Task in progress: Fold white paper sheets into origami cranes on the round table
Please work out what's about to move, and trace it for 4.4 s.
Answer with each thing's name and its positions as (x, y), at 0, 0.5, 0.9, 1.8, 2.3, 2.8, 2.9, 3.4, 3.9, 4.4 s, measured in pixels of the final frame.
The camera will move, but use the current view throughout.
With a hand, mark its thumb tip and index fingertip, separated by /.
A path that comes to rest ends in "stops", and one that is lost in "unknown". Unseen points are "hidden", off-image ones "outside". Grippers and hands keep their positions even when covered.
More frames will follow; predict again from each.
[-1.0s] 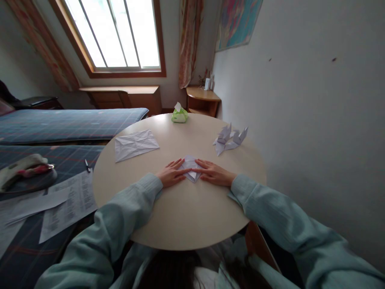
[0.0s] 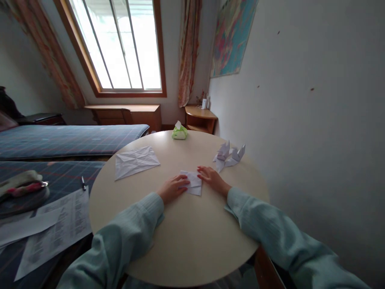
partly folded white origami paper: (192, 181) (191, 180) (192, 176) (191, 187) (189, 188) (188, 182) (190, 182) (185, 176) stops
left hand: (187, 188)/(191, 184) (189, 198)/(190, 178) (189, 180)/(189, 192) (187, 195)/(189, 180) (183, 187)/(189, 179) (180, 175)/(182, 170) (186, 178)/(187, 175) (192, 189)/(195, 178) (195, 192)/(194, 176) (194, 189)/(193, 172)
right hand: (199, 176)/(197, 170) (199, 174)/(197, 169) (198, 171)/(195, 170) (196, 196)/(188, 177) (196, 186)/(187, 179) (196, 177)/(188, 173) (195, 176)/(189, 173) (197, 178)/(194, 178) (200, 170)/(201, 170) (198, 181)/(197, 183)

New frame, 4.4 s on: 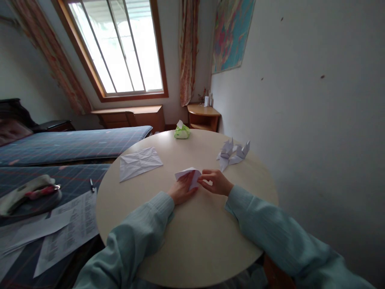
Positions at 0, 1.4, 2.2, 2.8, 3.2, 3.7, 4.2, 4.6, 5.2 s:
left hand: (197, 189)/(195, 172) (190, 187)/(194, 191) (188, 191)/(192, 194) (187, 192)/(193, 183) (188, 192)/(194, 193) (186, 192)/(196, 189) (187, 193)/(196, 187) (188, 192)/(195, 188) (197, 175)/(194, 173)
right hand: (200, 181)/(199, 183) (196, 177)/(194, 177) (191, 179)/(190, 179) (191, 180)/(190, 179) (192, 180)/(190, 179) (196, 175)/(191, 174) (193, 178)/(192, 171) stops

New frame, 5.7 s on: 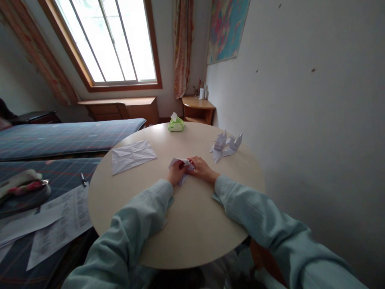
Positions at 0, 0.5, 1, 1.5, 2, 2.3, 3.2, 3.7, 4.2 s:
left hand: (188, 167)/(187, 166) (188, 169)/(188, 168) (186, 166)/(187, 163) (185, 165)/(187, 164) (180, 169)/(182, 166) (186, 177)/(190, 173) (192, 186)/(194, 174) stops
right hand: (186, 172)/(187, 160) (185, 173)/(186, 161) (186, 173)/(187, 161) (182, 179)/(187, 158) (183, 177)/(189, 157) (184, 177)/(188, 158) (194, 166)/(188, 161) (190, 164)/(188, 165) (188, 163)/(189, 164)

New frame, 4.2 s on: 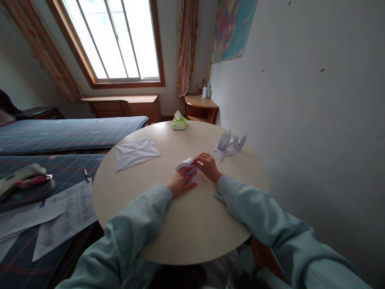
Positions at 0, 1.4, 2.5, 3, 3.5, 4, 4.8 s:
partly folded white origami paper: (188, 168) (189, 173) (185, 178) (186, 173) stops
left hand: (196, 185)/(197, 173) (190, 171)/(193, 164) (187, 166)/(188, 166) (182, 173)/(189, 170) (189, 182)/(193, 172) (185, 177)/(190, 168) (179, 168)/(179, 163)
right hand: (192, 162)/(192, 163) (190, 166)/(191, 166) (188, 168)/(189, 168) (192, 168)/(190, 169) (194, 180)/(190, 171) (194, 178)/(191, 169) (190, 166)/(191, 168)

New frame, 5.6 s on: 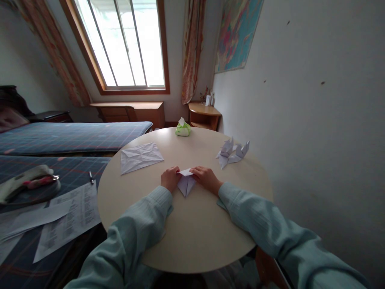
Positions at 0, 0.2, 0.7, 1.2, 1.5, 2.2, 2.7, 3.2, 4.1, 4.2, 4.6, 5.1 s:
partly folded white origami paper: (186, 181) (188, 181) (189, 179) (191, 179) stops
left hand: (180, 172)/(179, 175) (184, 170)/(180, 176) (183, 174)/(180, 177) (188, 177)/(183, 178) (188, 179)/(183, 182) (192, 176)/(187, 181) (192, 185)/(187, 183) (193, 183)/(187, 183) (193, 186)/(192, 184) (193, 186)/(193, 183) (188, 184)/(192, 179) (189, 179)/(182, 172)
right hand: (191, 175)/(189, 173) (189, 175)/(188, 172) (191, 171)/(195, 174) (189, 176)/(192, 172) (189, 176)/(191, 173) (190, 188)/(190, 172) (191, 187)/(189, 172) (190, 185)/(189, 173) (192, 185)/(188, 173) (193, 185)/(188, 173) (192, 190)/(188, 171) (193, 191)/(188, 171)

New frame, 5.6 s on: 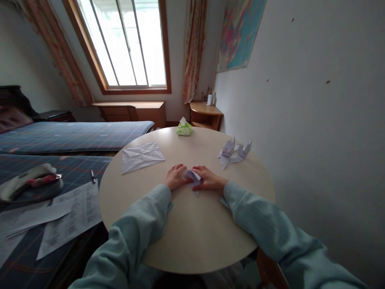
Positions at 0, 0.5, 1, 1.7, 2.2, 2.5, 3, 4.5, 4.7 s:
right hand: (194, 191)/(189, 171) (193, 187)/(190, 171) (196, 196)/(189, 171) (193, 184)/(190, 170) (193, 183)/(190, 173) (189, 177)/(191, 174) (191, 175)/(192, 174) stops

